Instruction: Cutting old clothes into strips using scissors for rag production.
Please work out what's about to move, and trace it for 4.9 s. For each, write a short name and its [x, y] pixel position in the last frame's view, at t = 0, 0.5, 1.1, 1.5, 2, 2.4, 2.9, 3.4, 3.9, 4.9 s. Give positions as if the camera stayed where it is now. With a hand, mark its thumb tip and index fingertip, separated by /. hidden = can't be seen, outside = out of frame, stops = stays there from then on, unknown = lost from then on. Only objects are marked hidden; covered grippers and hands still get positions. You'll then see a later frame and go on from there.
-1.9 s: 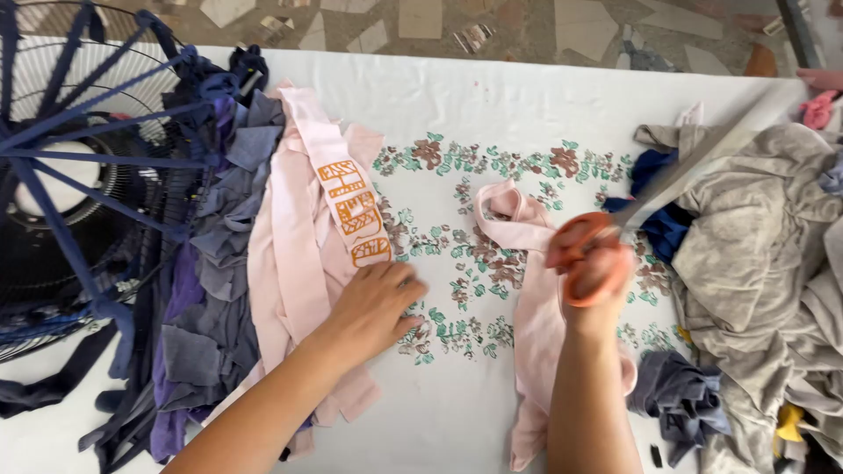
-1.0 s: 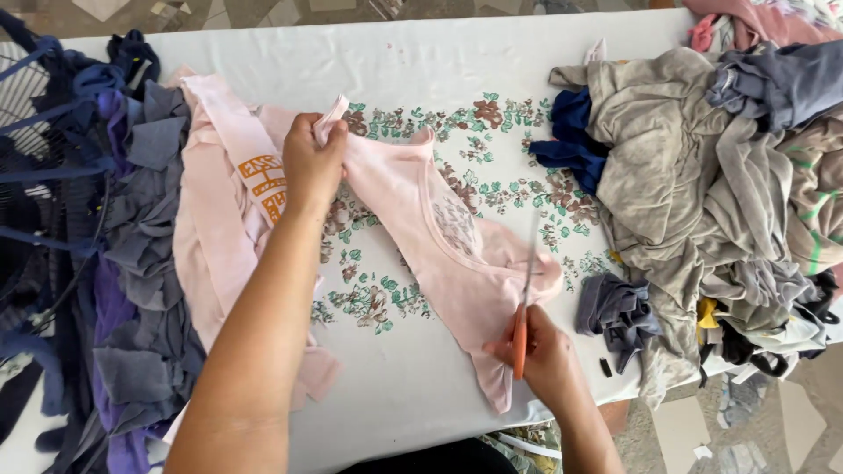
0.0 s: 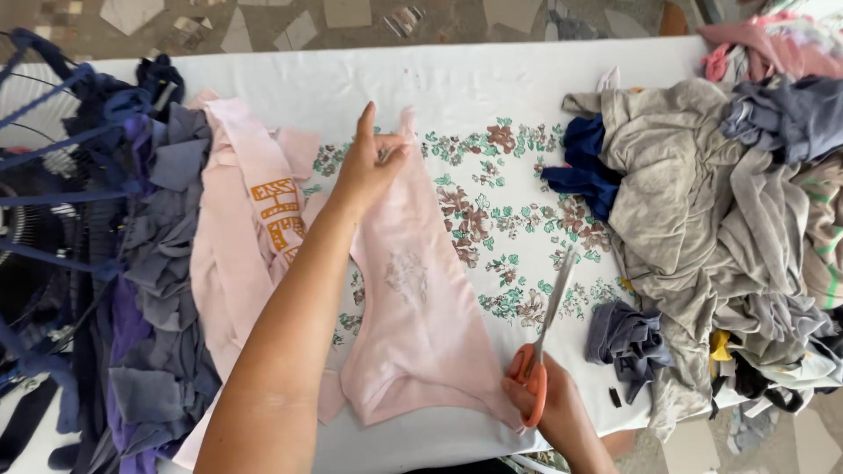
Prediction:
orange-handled scissors: [541, 342] [540, 299] [520, 299] stops
left hand: [403, 150]/[371, 106] [458, 228]/[433, 181] [459, 229]/[432, 183] stops
right hand: [504, 387]/[515, 383] [513, 316]/[524, 311] [501, 316]/[514, 314] stops

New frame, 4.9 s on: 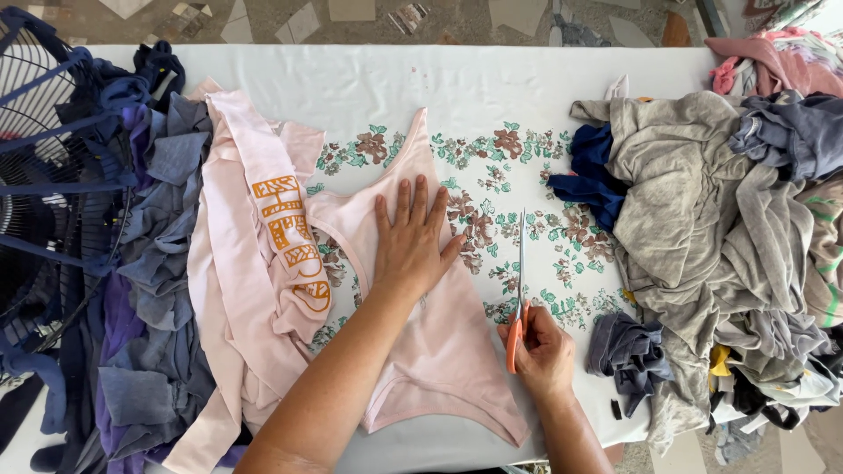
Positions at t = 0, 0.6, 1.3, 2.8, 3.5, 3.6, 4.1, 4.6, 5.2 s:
orange-handled scissors: [519, 305] [519, 305] [519, 302] [546, 266] stops
pale pink fabric piece: [429, 321] [429, 321] [429, 321] [438, 305] [440, 282] [441, 278] [617, 234] [663, 286] [505, 306]
left hand: [462, 238]/[440, 188] [466, 243]/[444, 193] [466, 244]/[446, 199] [418, 235]/[418, 231] [390, 226]/[394, 231] [390, 226]/[394, 230] [391, 226]/[395, 230] [394, 227]/[399, 233] [399, 231]/[404, 237]
right hand: [500, 325]/[518, 325] [500, 326]/[520, 327] [502, 322]/[522, 325] [473, 335]/[482, 309] [485, 291]/[471, 268] [493, 286]/[477, 263] [706, 258]/[691, 246] [592, 245]/[613, 222] [594, 194]/[604, 192]

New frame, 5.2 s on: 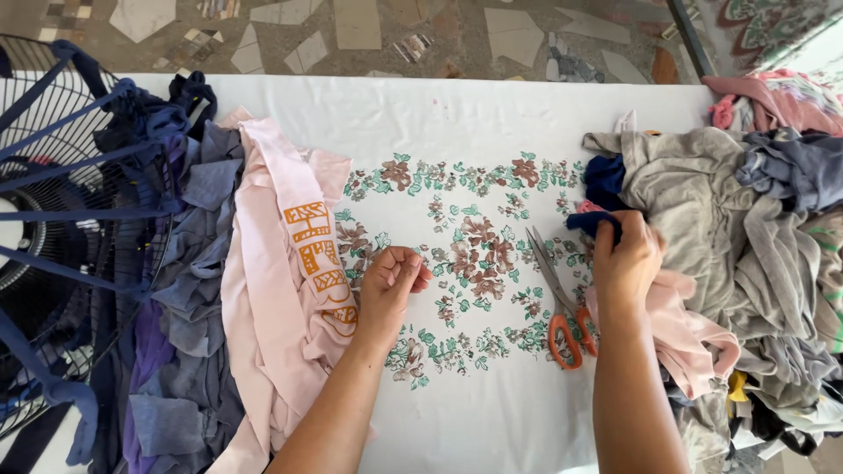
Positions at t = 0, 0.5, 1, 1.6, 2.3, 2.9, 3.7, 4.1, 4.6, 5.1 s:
navy blue garment: [602, 198] [614, 228] [512, 292] [491, 274] [469, 271] [475, 271] [508, 267] [475, 273] [514, 260] [515, 267]
light grey garment: [711, 224] [711, 224] [711, 224] [583, 210] [588, 211] [588, 204] [666, 221] [681, 242] stops
left hand: [417, 258]/[420, 263] [419, 258]/[423, 262] [475, 320]/[489, 298] [450, 281]/[442, 277] [412, 258]/[405, 290] [396, 254]/[397, 247] [399, 257]/[399, 249] [402, 258]/[402, 248] [407, 257]/[408, 247] [416, 266]/[425, 269]
right hand: [600, 223]/[609, 221] [571, 255]/[573, 261] [404, 346]/[410, 333] [552, 273]/[565, 249] [550, 273]/[565, 251] [576, 269]/[594, 253] [717, 245]/[783, 252] [505, 232]/[521, 210] [594, 188]/[601, 190] [580, 191]/[594, 185]

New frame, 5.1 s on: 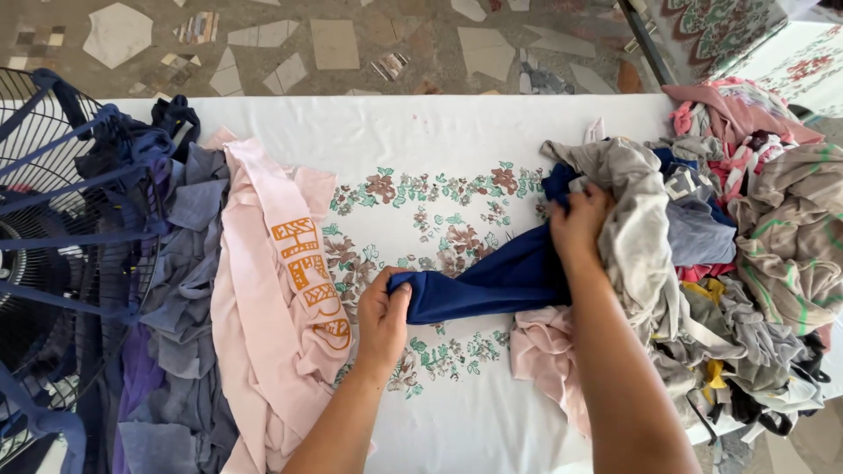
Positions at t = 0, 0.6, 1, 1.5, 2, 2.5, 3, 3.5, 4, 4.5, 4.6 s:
navy blue garment: [501, 279] [544, 252] [466, 289] [478, 282] [470, 280] [504, 273] [496, 275] [488, 288] stops
small bright pink scrap: hidden [462, 281] [406, 384] stops
left hand: [405, 284]/[413, 286] [401, 280]/[429, 263] [413, 288]/[407, 259] [389, 268]/[390, 264] [382, 265]/[387, 262] [442, 296]/[437, 259] [426, 286]/[417, 261] [416, 279]/[412, 252] [441, 301]/[436, 310] [422, 283]/[436, 287] [423, 283]/[438, 287]
right hand: [558, 203]/[571, 197] [476, 280]/[482, 254] [506, 280]/[512, 259] [541, 265]/[556, 245] [497, 298]/[518, 271] [456, 300]/[457, 297] [492, 292]/[471, 293] [532, 273]/[519, 267] [529, 271]/[518, 268] [528, 274]/[529, 285] [528, 271]/[528, 285]

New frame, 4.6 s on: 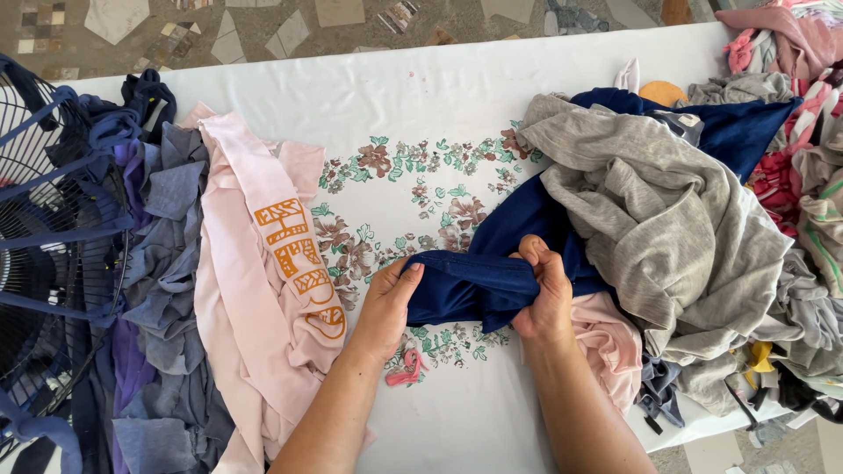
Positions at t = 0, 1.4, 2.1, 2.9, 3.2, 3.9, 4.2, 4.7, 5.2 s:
pale pink fabric piece: [606, 348] [606, 348] [606, 348] [606, 348] [562, 330] [703, 121] [631, 120] stops
navy blue garment: [498, 270] [542, 251] [443, 251] [441, 229] [352, 224] [355, 222] [354, 221] [478, 324] [467, 319]
light grey garment: [669, 224] [770, 247] [731, 253] stops
left hand: [420, 265]/[437, 269] [309, 265]/[337, 274] [307, 264]/[387, 224] [432, 302]/[420, 254] [324, 250]/[307, 251] [327, 249]/[284, 231] [331, 252]/[290, 236] [348, 281]/[385, 267] [395, 267]/[385, 246]
right hand: [537, 248]/[537, 263] [688, 191]/[741, 184] [413, 346]/[415, 320] [442, 338]/[449, 293] [551, 336]/[578, 284] [759, 178]/[778, 163] [554, 283]/[576, 263] [583, 242]/[584, 240] [541, 318]/[543, 296]

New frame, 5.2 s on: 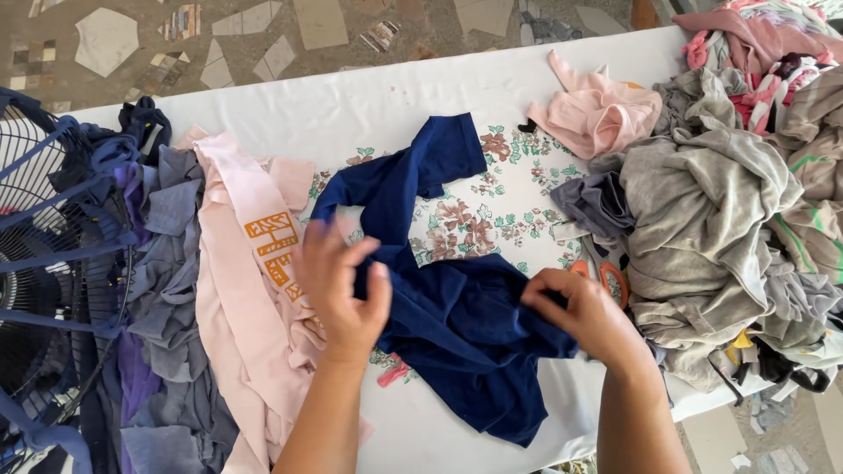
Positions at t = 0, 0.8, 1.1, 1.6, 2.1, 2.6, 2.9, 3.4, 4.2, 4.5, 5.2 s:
navy blue garment: [454, 309] [471, 285] [479, 296] [468, 299] [466, 277] [431, 325] [428, 326] [458, 353] [499, 321] [561, 311] [496, 306]
left hand: [381, 263]/[371, 244] [434, 291]/[425, 283] [450, 332]/[454, 321] [446, 343]/[446, 302] [319, 251]/[309, 235] [291, 223]/[316, 213] [293, 236]/[313, 216] [439, 297]/[441, 276] [484, 359]/[486, 327] [431, 353]/[427, 349] [447, 292]/[379, 212]
right hand: [527, 305]/[527, 284] [483, 353]/[489, 339] [525, 370]/[533, 368] [539, 315]/[550, 324] [631, 257]/[628, 236] [549, 325]/[544, 299] [505, 383]/[500, 366] [472, 293]/[447, 268] [572, 311]/[566, 306] [767, 220]/[743, 215] [548, 258]/[545, 249]

